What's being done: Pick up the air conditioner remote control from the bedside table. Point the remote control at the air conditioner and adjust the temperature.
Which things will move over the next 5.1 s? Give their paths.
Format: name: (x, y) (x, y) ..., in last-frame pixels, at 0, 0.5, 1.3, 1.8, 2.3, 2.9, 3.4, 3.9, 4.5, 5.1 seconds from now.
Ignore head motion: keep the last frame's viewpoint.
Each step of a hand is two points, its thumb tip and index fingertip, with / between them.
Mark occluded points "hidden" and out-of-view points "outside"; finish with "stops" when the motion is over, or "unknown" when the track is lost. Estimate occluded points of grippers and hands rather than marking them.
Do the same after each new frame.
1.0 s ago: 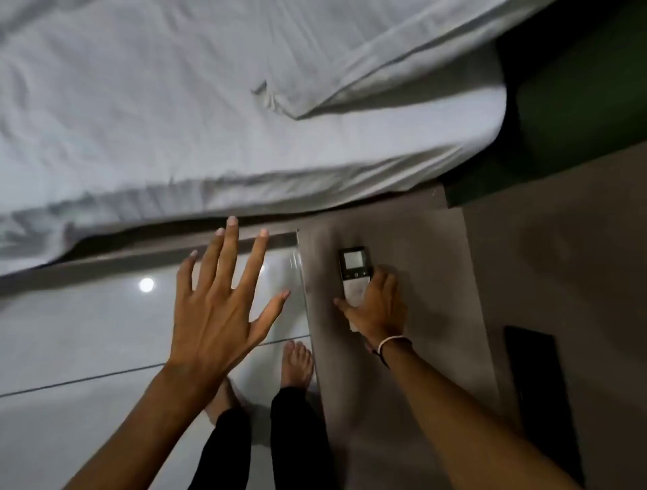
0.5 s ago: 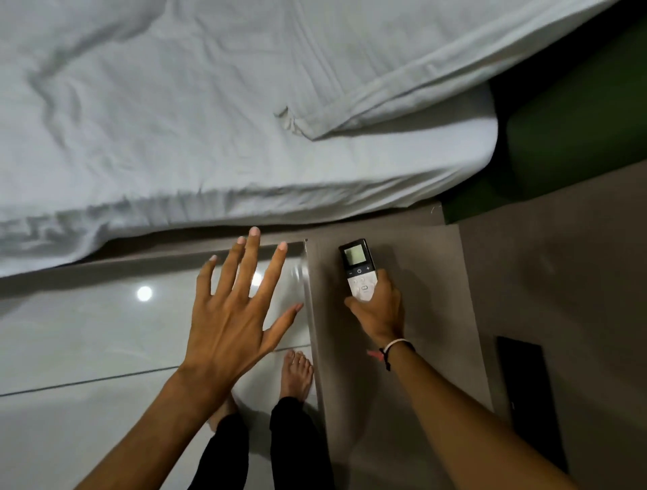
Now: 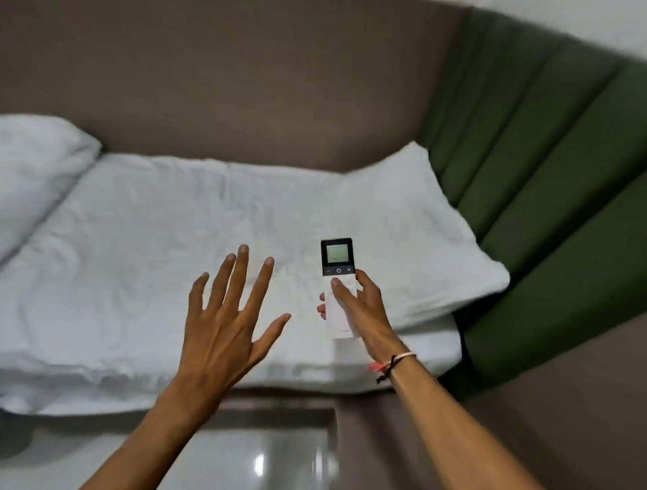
white and black air conditioner remote: (341, 288) outside hidden hidden hidden hidden hidden hidden hidden hidden
left hand: (284, 312)/(265, 260) outside unknown
right hand: (330, 283)/(333, 279) outside unknown

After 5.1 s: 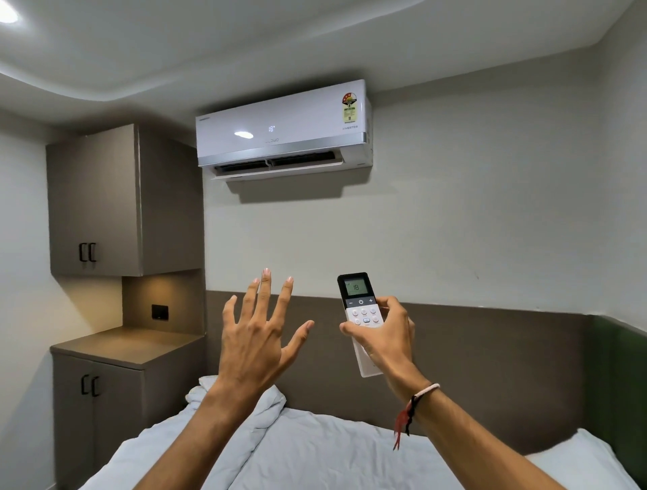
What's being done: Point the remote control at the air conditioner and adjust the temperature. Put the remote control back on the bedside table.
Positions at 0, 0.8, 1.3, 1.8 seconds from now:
white and black air conditioner remote: (364, 323) outside outside outside
left hand: (308, 322)/(287, 283) outside outside outside
right hand: (342, 326)/(367, 307) outside outside outside

